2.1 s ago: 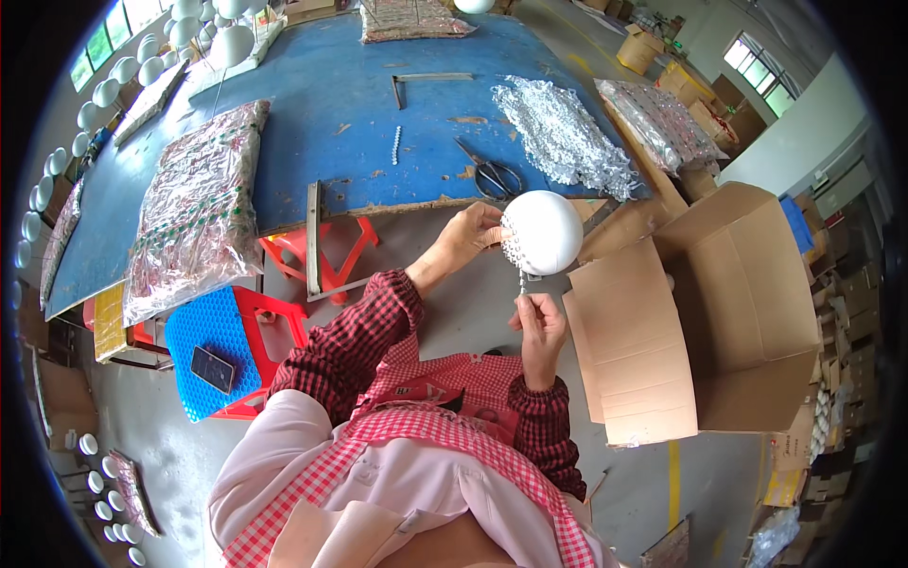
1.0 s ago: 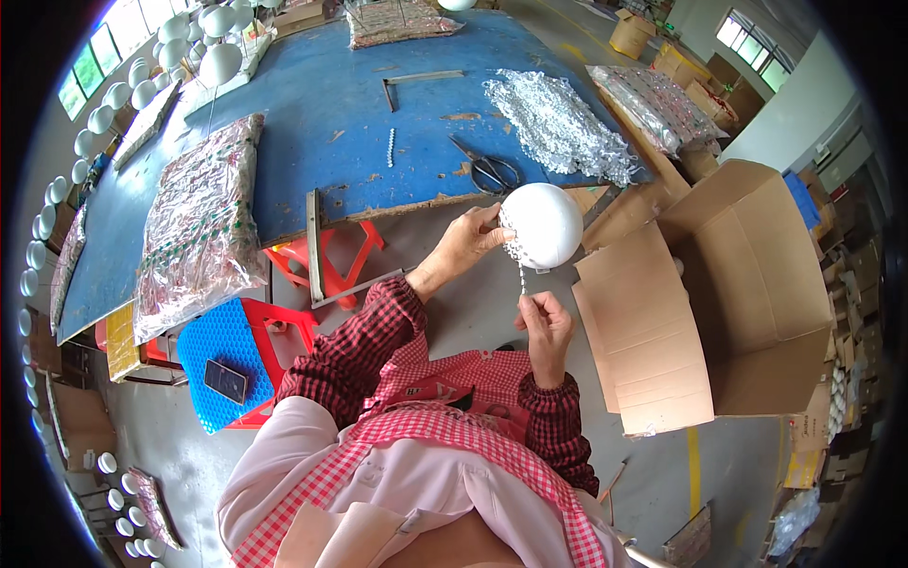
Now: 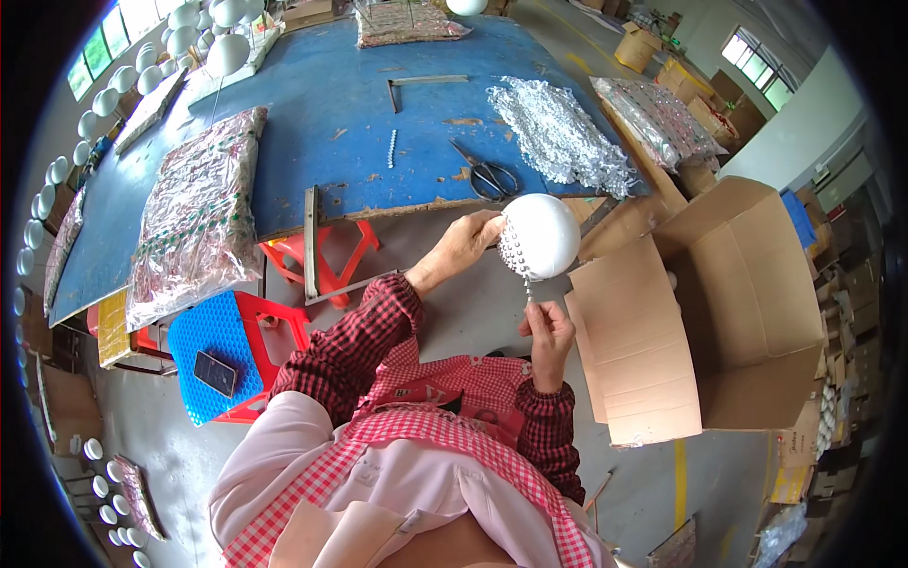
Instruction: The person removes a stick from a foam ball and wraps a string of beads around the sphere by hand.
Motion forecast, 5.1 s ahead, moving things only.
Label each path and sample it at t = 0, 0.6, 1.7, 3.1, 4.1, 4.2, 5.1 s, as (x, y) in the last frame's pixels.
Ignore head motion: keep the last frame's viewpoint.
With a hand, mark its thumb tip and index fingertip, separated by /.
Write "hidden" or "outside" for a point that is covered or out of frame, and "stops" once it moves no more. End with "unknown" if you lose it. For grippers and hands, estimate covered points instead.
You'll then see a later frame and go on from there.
left hand: (509, 232)/(501, 220) (504, 220)/(502, 213) (508, 233)/(498, 208) (504, 214)/(501, 198) (507, 219)/(510, 212) (512, 225)/(514, 213) (506, 211)/(503, 204)

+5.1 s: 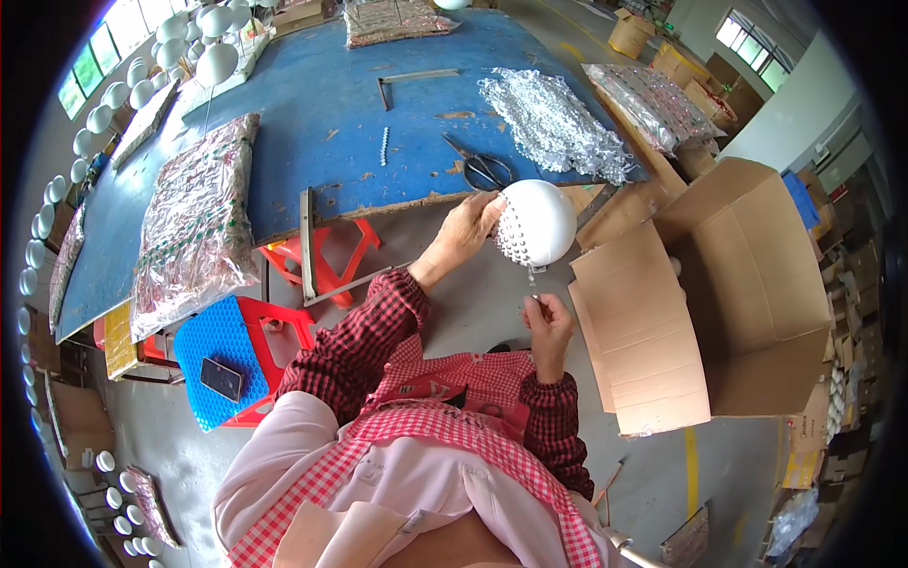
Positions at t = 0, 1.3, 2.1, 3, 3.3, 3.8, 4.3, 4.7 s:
left hand: (499, 202)/(497, 196) (512, 219)/(495, 185) (500, 209)/(484, 181) (511, 217)/(495, 186) (508, 212)/(492, 188) (507, 207)/(491, 190) (509, 211)/(492, 191) (516, 224)/(501, 206)
right hand: (532, 296)/(529, 303) (540, 278)/(530, 277) (532, 280)/(536, 280) (529, 269)/(517, 265) (527, 282)/(523, 281) (524, 275)/(526, 278) (532, 277)/(528, 278) (524, 282)/(521, 287)

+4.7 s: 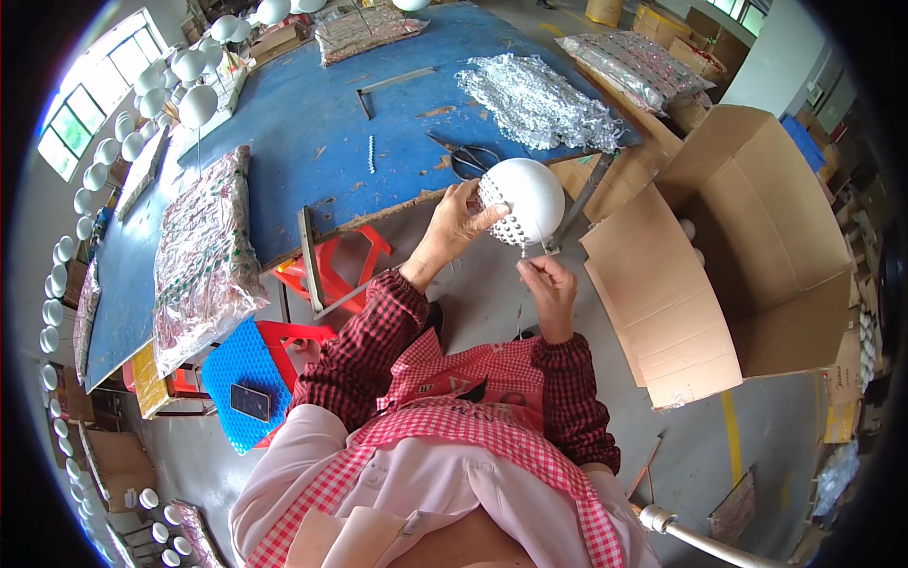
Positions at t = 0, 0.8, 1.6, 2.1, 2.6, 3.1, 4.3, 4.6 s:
white foam ball: (522, 200) (523, 201) (523, 201) (523, 203) (522, 204) (523, 203) (455, 232) (457, 232)
string of silver beads: (519, 240) (521, 240) (520, 240) (521, 240) (522, 241) (524, 240) (455, 264) (456, 271)
left hand: (505, 207)/(490, 192) (489, 189)/(480, 185) (501, 204)/(481, 179) (498, 198)/(482, 179) (501, 203)/(481, 178) (492, 187)/(487, 185) (446, 267)/(426, 232) (447, 254)/(415, 211)
right hand: (523, 264)/(522, 269) (533, 257)/(531, 265) (530, 255)/(529, 265) (531, 254)/(531, 264) (531, 257)/(529, 267) (536, 254)/(533, 264) (468, 277)/(466, 284) (465, 284)/(463, 295)

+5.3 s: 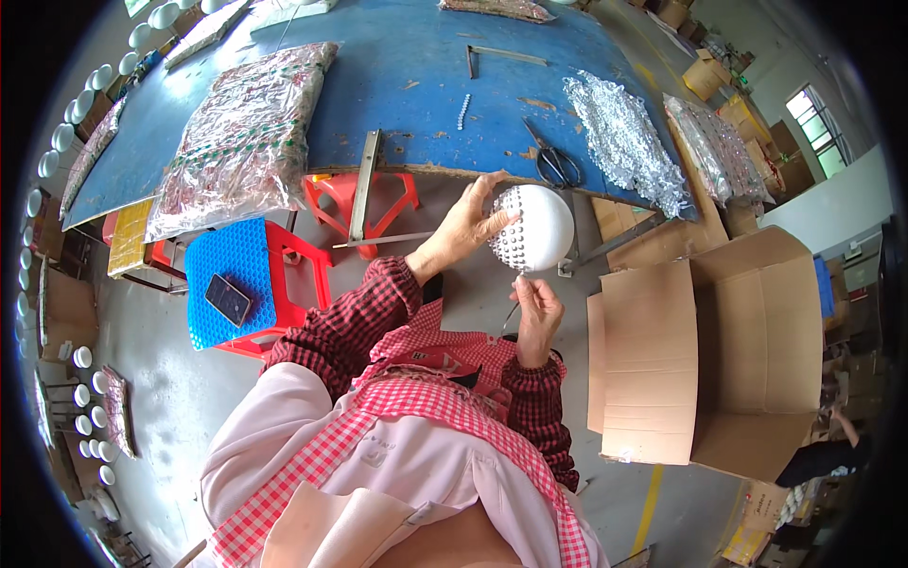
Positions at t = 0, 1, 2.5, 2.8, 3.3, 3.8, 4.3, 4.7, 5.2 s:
left hand: (515, 214)/(505, 183) (516, 226)/(507, 188) (523, 245)/(505, 189) (515, 213)/(498, 180) stops

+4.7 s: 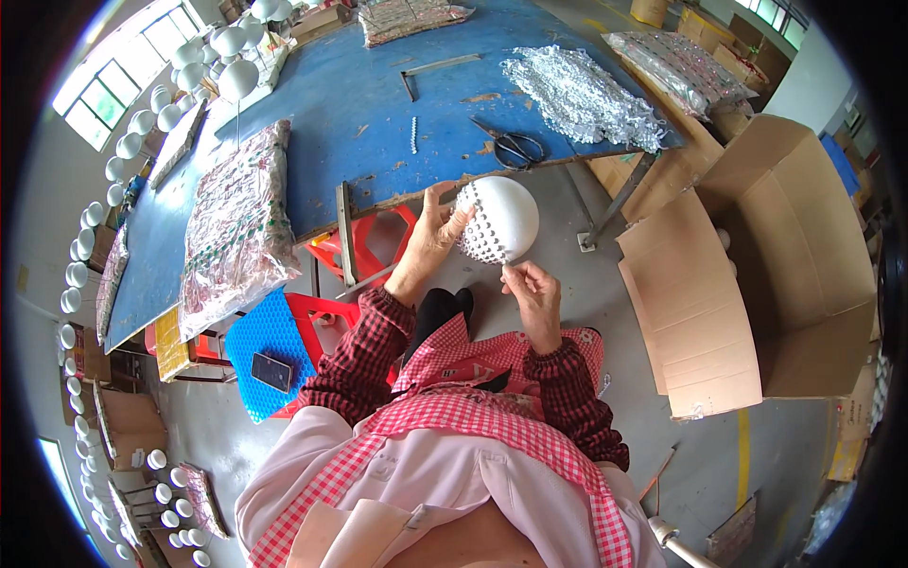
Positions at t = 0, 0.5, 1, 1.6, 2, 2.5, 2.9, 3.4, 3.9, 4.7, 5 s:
string of silver beads: (494, 254) (498, 254) (502, 253) (503, 253) (505, 250) (505, 249) (509, 250) stops
left hand: (472, 210)/(457, 189) (474, 212)/(455, 183) (476, 205)/(458, 181) (487, 218)/(462, 178) (486, 228)/(461, 181) (478, 206)/(460, 187) (490, 228)/(463, 184) (490, 220)/(467, 188) (480, 209)/(463, 187) (487, 215)/(465, 182) (483, 207)/(462, 185)
right hand: (507, 268)/(504, 280) (511, 263)/(513, 279) (516, 262)/(517, 278) (511, 268)/(510, 281) (516, 262)/(514, 275) (517, 259)/(513, 274) (520, 257)/(518, 273) (520, 257)/(516, 267) (525, 264)/(518, 271) (518, 273)/(517, 281) (535, 280)/(525, 284)

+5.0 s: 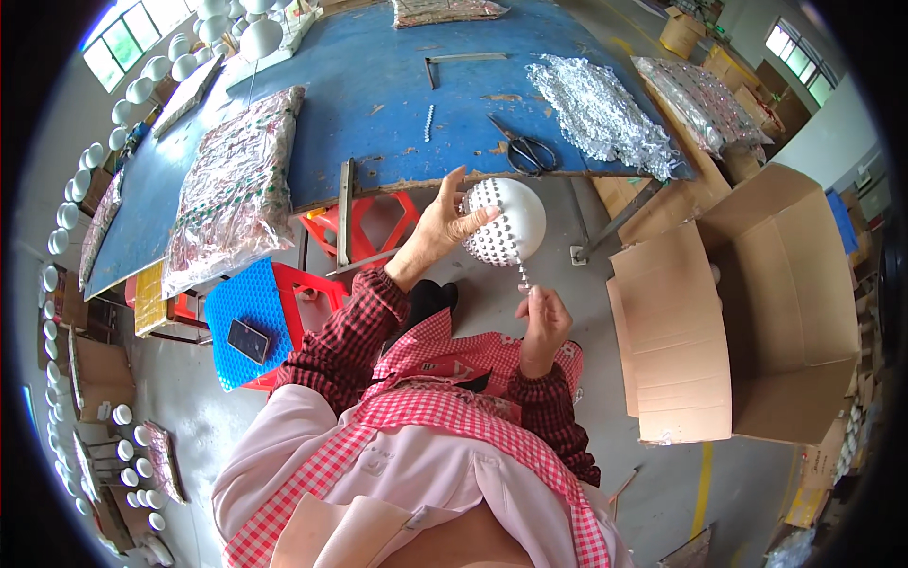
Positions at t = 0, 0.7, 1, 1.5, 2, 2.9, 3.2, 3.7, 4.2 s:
left hand: (493, 207)/(474, 181) (490, 203)/(467, 176) (495, 214)/(486, 185) (496, 211)/(475, 179) (483, 208)/(473, 184) (499, 202)/(477, 175) (515, 228)/(475, 176) (507, 203)/(479, 171) (499, 191)/(481, 170)
right hand: (532, 288)/(521, 291) (521, 271)/(518, 280) (517, 279)/(516, 288) (516, 290)/(511, 296) (517, 268)/(515, 276) (529, 269)/(535, 264) (524, 291)/(519, 287) (531, 278)/(527, 280) (523, 272)/(517, 278)

